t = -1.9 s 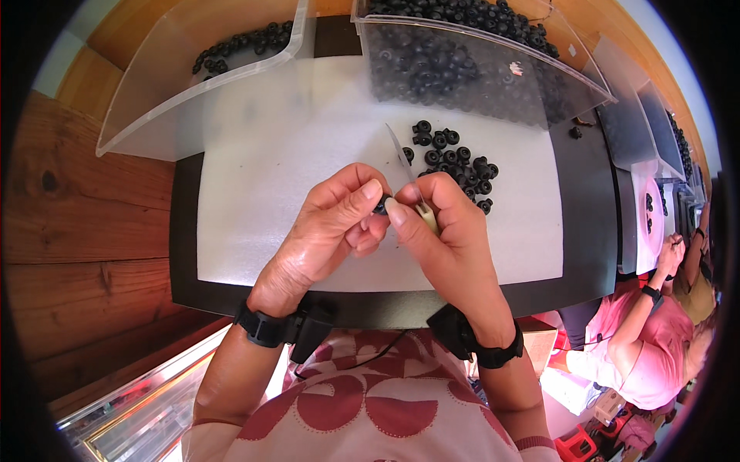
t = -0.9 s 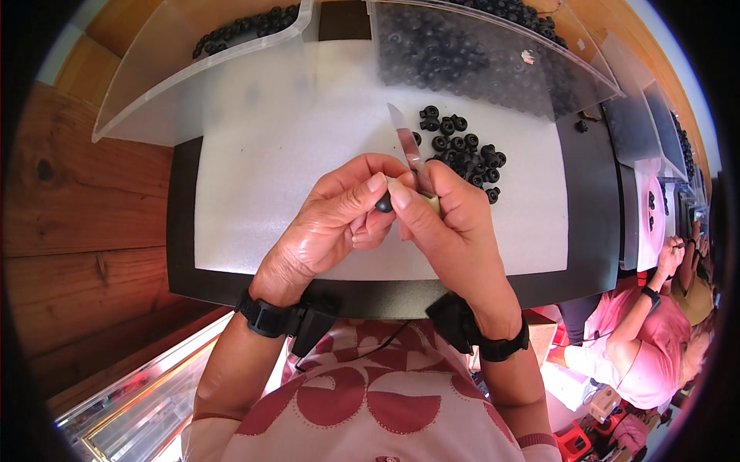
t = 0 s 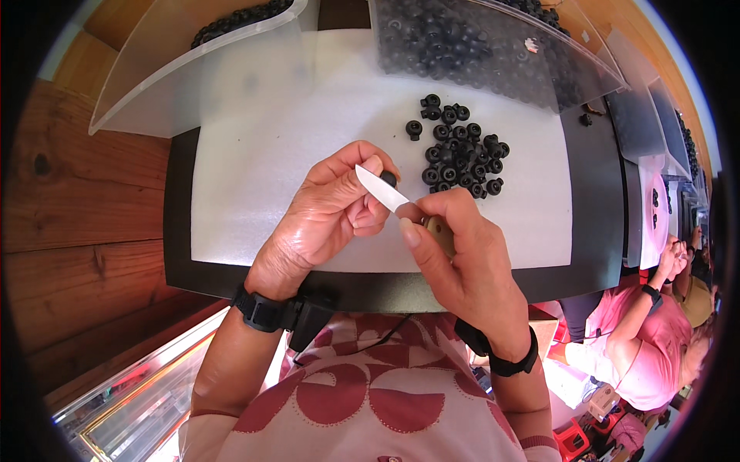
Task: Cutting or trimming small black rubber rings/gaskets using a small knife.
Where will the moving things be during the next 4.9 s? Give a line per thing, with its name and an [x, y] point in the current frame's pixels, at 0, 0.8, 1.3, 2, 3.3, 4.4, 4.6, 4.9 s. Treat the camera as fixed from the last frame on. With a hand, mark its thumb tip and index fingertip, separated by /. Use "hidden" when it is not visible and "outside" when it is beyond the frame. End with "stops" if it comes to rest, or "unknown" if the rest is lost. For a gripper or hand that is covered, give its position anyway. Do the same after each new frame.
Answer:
small paring knife with pale handle: [405, 208] [409, 208] [404, 202] [402, 172] [498, 182] [440, 169] [433, 157] [425, 152]
small black rubber cap: [387, 179] [390, 178] [388, 178] [391, 195] hidden hidden hidden hidden
small black rubber cap: hidden hidden hidden hidden [431, 171] [408, 164] [409, 171] [392, 178]
left hand: [367, 150]/[383, 171] [366, 158]/[385, 174] [368, 164]/[383, 176] [374, 175]/[390, 193] [420, 178]/[406, 172] [402, 147]/[402, 158] [394, 151]/[403, 163] [381, 151]/[392, 159]
right hand: [408, 230]/[428, 216] [412, 229]/[430, 215] [412, 219]/[430, 210] [381, 203]/[408, 195] [481, 208]/[483, 204] [427, 194]/[440, 182] [411, 183]/[428, 182] [402, 174]/[414, 189]

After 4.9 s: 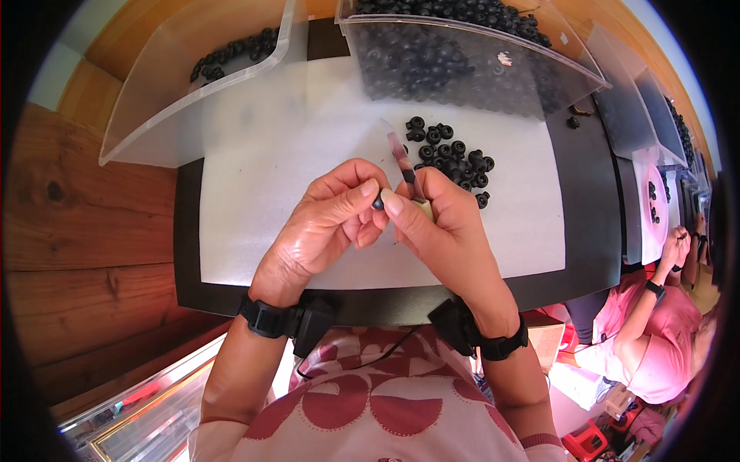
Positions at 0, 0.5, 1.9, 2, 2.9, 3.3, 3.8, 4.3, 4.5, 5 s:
small paring knife with pale handle: [408, 174] [389, 216] [385, 206] [390, 194] [401, 176] [443, 184] [459, 187] [461, 181] [437, 174] [406, 177]
small black rubber cap: [379, 201] [372, 190] [373, 185] [375, 198] [376, 212] [173, 46] hidden hidden hidden hidden
small black rubber cap: [401, 151] [401, 151] [401, 151] [401, 151] [401, 151] [401, 151] [401, 151] [390, 163] [384, 178] [379, 202]
left hand: [367, 177]/[379, 182] [353, 170]/[370, 178] [350, 178]/[362, 181] [359, 180]/[370, 188] [359, 182]/[376, 196] [144, 54]/[172, 42] [382, 146]/[371, 146] [392, 175]/[384, 165] [382, 181]/[385, 176] [366, 184]/[398, 199]
right hand: [388, 197]/[401, 209] [394, 232]/[410, 218] [389, 223]/[406, 214] [395, 208]/[410, 202] [385, 198]/[397, 205] [428, 214]/[433, 211] [444, 220]/[447, 215] [448, 208]/[450, 204] [437, 204]/[434, 200] [389, 200]/[398, 196]

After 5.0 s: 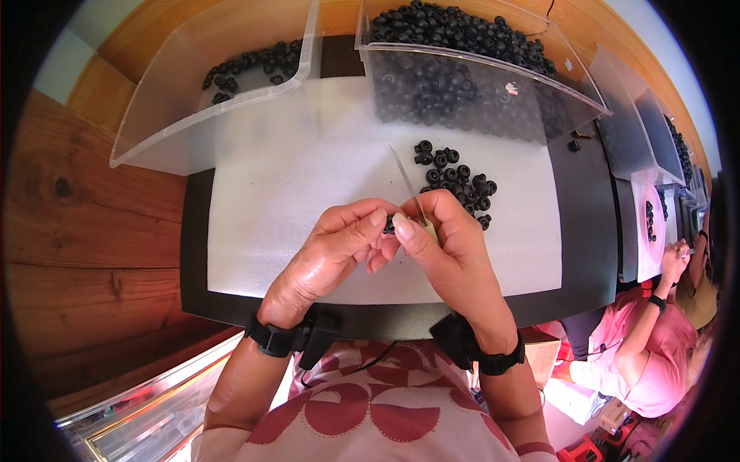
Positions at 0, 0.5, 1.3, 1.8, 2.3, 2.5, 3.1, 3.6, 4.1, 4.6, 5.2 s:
small paring knife with pale handle: [415, 201] [418, 212] [413, 223] [402, 239] [404, 238] [405, 239] [411, 209] [421, 203] [491, 217] [515, 213] [501, 215]
small black rubber cap: [390, 224] [390, 227] [384, 218] [384, 213] [384, 213] [387, 215] [388, 232] [388, 236] [178, 81] hidden hidden
left hand: [377, 207]/[406, 221] [371, 194]/[400, 234] [365, 191]/[385, 233] [362, 191]/[382, 226] [358, 200]/[384, 223] [363, 202]/[387, 218] [371, 205]/[397, 231] [369, 207]/[396, 239] [157, 79]/[176, 74] [434, 241]/[427, 226] [426, 236]/[427, 218]
right hand: [399, 223]/[406, 219] [403, 235]/[412, 224] [415, 243]/[426, 227] [405, 257]/[419, 245] [407, 254]/[419, 245] [407, 256]/[419, 248] [401, 229]/[410, 226] [405, 223]/[414, 228] [469, 239]/[468, 238] [494, 229]/[489, 227] [482, 232]/[481, 231]

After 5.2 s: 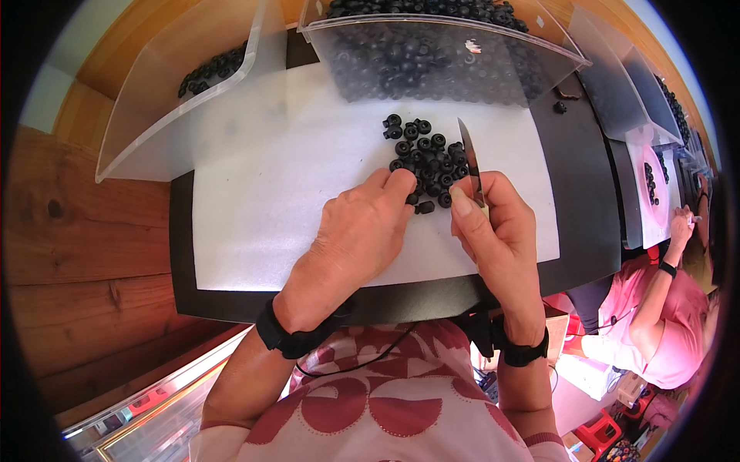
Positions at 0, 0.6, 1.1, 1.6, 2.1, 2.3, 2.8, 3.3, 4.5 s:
small paring knife with pale handle: [475, 179] [398, 175] [375, 221] [377, 225] [370, 182] [373, 175] [373, 176] [376, 212] [372, 224]
small black rubber cap: [412, 199] [368, 197] [352, 194] [354, 198] [355, 206] [355, 210] [352, 205] [349, 201] [350, 196]
left hand: [403, 211]/[401, 192] [348, 182]/[374, 190] [328, 184]/[356, 188] [330, 189]/[360, 188] [341, 195]/[360, 193] [343, 194]/[363, 194] [335, 194]/[357, 194] [333, 189]/[351, 193] [326, 193]/[348, 187]
right hand: [455, 199]/[457, 200] [384, 202]/[392, 193] [381, 238]/[390, 223] [381, 242]/[392, 226] [356, 207]/[374, 198] [357, 200]/[373, 197] [352, 197]/[370, 198] [371, 228]/[383, 220] [374, 244]/[389, 230]

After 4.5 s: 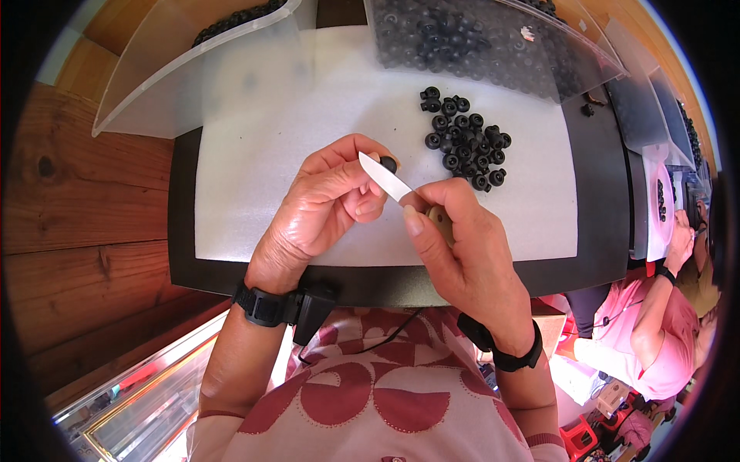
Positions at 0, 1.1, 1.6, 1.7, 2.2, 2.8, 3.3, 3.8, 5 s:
small paring knife with pale handle: [410, 199] [414, 160] [416, 142] [414, 142] [415, 142] [410, 160] [407, 197] [406, 196] [406, 150]
small black rubber cap: [387, 165] [392, 174] [389, 178] [388, 179] [383, 178] [385, 170] [386, 165] [385, 165] [383, 181]
right hand: [411, 220]/[429, 206] [396, 196]/[420, 181] [396, 164]/[407, 172] [397, 166]/[407, 173] [393, 168]/[407, 171] [406, 187]/[421, 182] [407, 218]/[426, 203] [408, 214]/[427, 201] [392, 173]/[407, 177]

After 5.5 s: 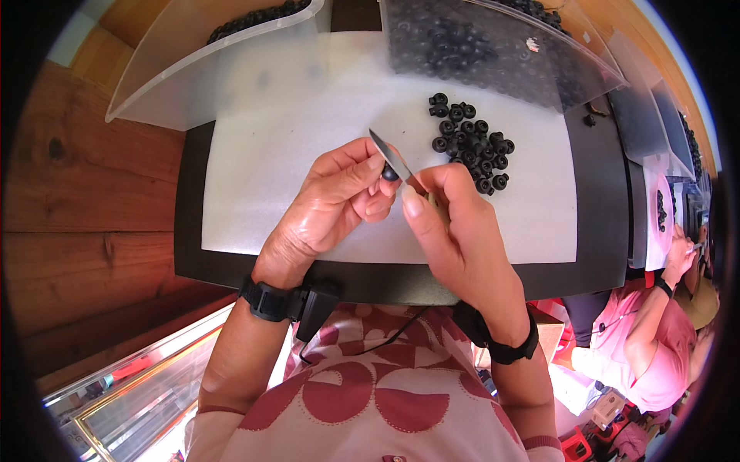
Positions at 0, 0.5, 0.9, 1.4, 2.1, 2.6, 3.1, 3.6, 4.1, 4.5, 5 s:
small paring knife with pale handle: [414, 184] [409, 195] [411, 194] [412, 193] [415, 191] [412, 193] [412, 192] [413, 186] [409, 189] [407, 187] [423, 151]
right hand: [408, 200]/[426, 191] [408, 213]/[426, 200] [410, 212]/[429, 201] [411, 213]/[430, 199] [413, 212]/[430, 200] [410, 212]/[428, 201] [411, 212]/[429, 201] [412, 204]/[428, 194] [409, 207]/[426, 196] [408, 204]/[426, 196] [408, 177]/[426, 173]

